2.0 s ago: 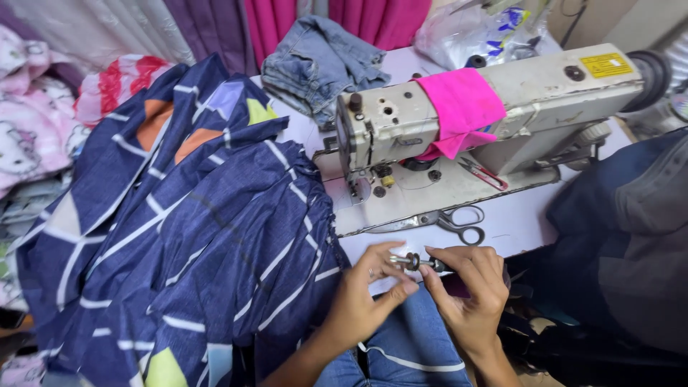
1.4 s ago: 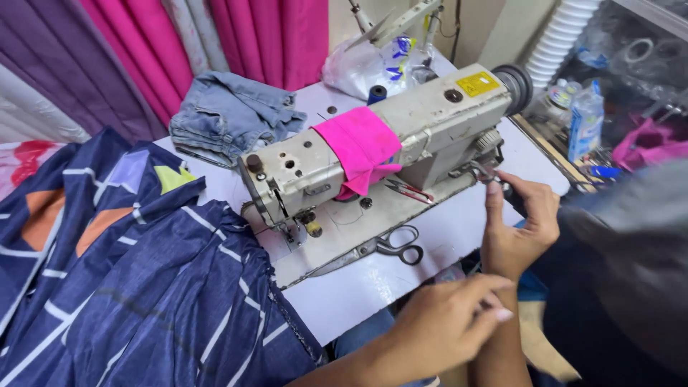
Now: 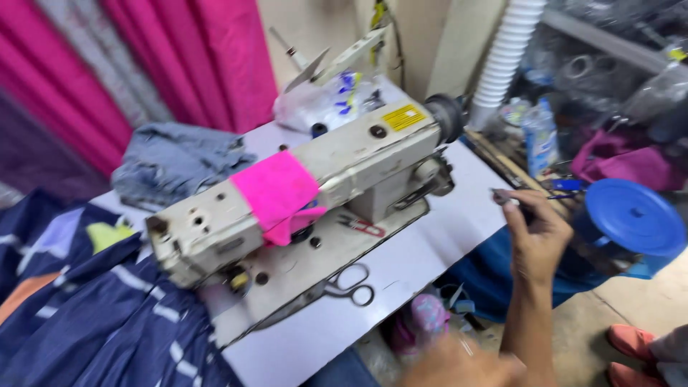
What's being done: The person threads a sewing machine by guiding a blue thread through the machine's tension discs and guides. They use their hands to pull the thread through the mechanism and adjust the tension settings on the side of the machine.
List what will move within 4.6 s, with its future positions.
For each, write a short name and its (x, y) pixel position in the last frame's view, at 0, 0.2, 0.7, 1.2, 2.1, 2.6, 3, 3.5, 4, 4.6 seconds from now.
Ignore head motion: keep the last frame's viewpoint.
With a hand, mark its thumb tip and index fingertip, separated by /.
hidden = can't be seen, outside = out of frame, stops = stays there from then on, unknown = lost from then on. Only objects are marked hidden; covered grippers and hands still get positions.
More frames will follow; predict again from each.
small metal bobbin with blue thread: (501, 197) (486, 178) (460, 145) (461, 143) (526, 149) (523, 149) (521, 149) (513, 145) (501, 144) (499, 141)
screwdriver with dark handle: (518, 203) (505, 182) (480, 150) (475, 148) (524, 156) (518, 155) (515, 155) (509, 153) (498, 152) (498, 149)
right hand: (506, 199)/(505, 194) (490, 181)/(493, 172) (466, 147)/(473, 140) (464, 143)/(465, 135) (523, 159)/(509, 163) (524, 152)/(502, 162) (521, 154)/(503, 162) (513, 150)/(498, 165) (502, 147)/(491, 167) (498, 145)/(488, 166)

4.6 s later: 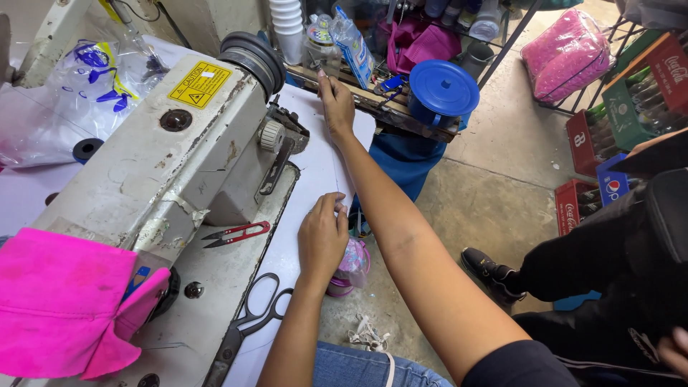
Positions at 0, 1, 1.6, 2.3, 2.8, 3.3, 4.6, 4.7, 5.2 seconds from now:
small metal bobbin with blue thread: (319, 66) (315, 65) (314, 64) (315, 66) (297, 89) (289, 94) (284, 95) stops
screwdriver with dark handle: (323, 75) (319, 75) (319, 74) (321, 75) (314, 90) (303, 90) (298, 91) stops
left hand: (341, 211)/(343, 199) (340, 209)/(341, 197) (340, 209)/(339, 197) (340, 210)/(340, 198) (335, 205)/(325, 191) (365, 212)/(361, 215) (327, 167)/(335, 161) (326, 167)/(335, 162) (325, 168)/(334, 167)
right hand: (321, 71)/(323, 97) (316, 71)/(317, 96) (316, 71)/(318, 97) (317, 70)/(319, 97) (300, 89)/(301, 89) (299, 92)/(303, 86) (290, 95)/(299, 91) stops

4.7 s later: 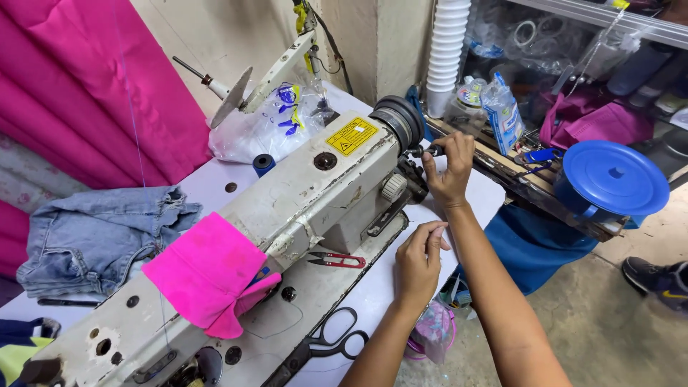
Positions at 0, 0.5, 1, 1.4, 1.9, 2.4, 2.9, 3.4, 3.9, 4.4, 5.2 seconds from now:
small metal bobbin with blue thread: (418, 152) (418, 150) (428, 142) (426, 144) (421, 148) stops
left hand: (437, 228)/(447, 225) (436, 228)/(445, 230) (444, 233)/(449, 227) (451, 233)/(455, 234) (455, 238)/(459, 239) (457, 234)/(460, 239) (454, 234)/(457, 239) (447, 232)/(452, 236) (446, 232)/(451, 238) (445, 232)/(451, 238) (442, 235)/(448, 231)

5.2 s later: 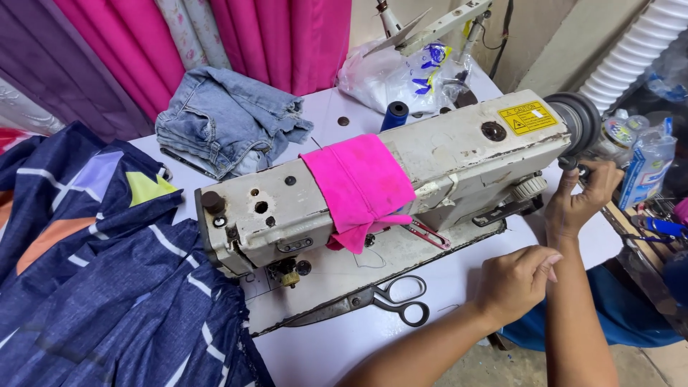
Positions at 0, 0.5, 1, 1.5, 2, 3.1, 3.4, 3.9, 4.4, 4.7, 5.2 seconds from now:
small metal bobbin with blue thread: (568, 162) (567, 163) (566, 162) (559, 168) (572, 169) (560, 164) (553, 163) (592, 166) (586, 163) (583, 161) (582, 169)
screwdriver with dark handle: (582, 170) (581, 170) (580, 169) (573, 175) (590, 176) (577, 171) (572, 170) (607, 175) (600, 171) (596, 169) (602, 177)
left hand: (547, 258)/(556, 257) (546, 256)/(555, 256) (544, 255)/(554, 255) (547, 257)/(554, 255) (555, 265)/(565, 269) (552, 269)/(559, 280) (549, 267)/(558, 277) (540, 327)/(534, 322) (567, 293)/(528, 223) (610, 215)/(585, 171) (587, 224)/(582, 222)
right hand: (578, 170)/(576, 170) (576, 169)/(575, 169) (569, 168)/(572, 167) (567, 175)/(568, 175) (582, 175)/(584, 173) (566, 168)/(573, 171) (566, 167)/(573, 172) (602, 174)/(598, 169) unknown

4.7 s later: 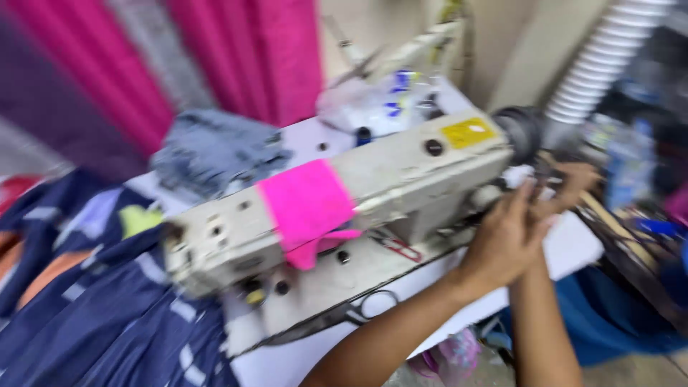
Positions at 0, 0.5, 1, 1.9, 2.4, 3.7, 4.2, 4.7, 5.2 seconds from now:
left hand: (550, 218)/(530, 178) (545, 230)/(542, 228) (527, 225)/(533, 234) (526, 232)/(532, 241) (529, 235)/(534, 243) (523, 240)/(529, 243) (520, 245)/(529, 238) (526, 240)/(524, 237) (527, 243)/(529, 242)
right hand: (537, 177)/(539, 167) (544, 181)/(557, 185) (540, 178)/(556, 184) (539, 176)/(553, 185) (539, 178)/(552, 185) (539, 179)/(552, 182) (542, 179)/(556, 186) (551, 172)/(546, 182) (544, 178)/(559, 181)

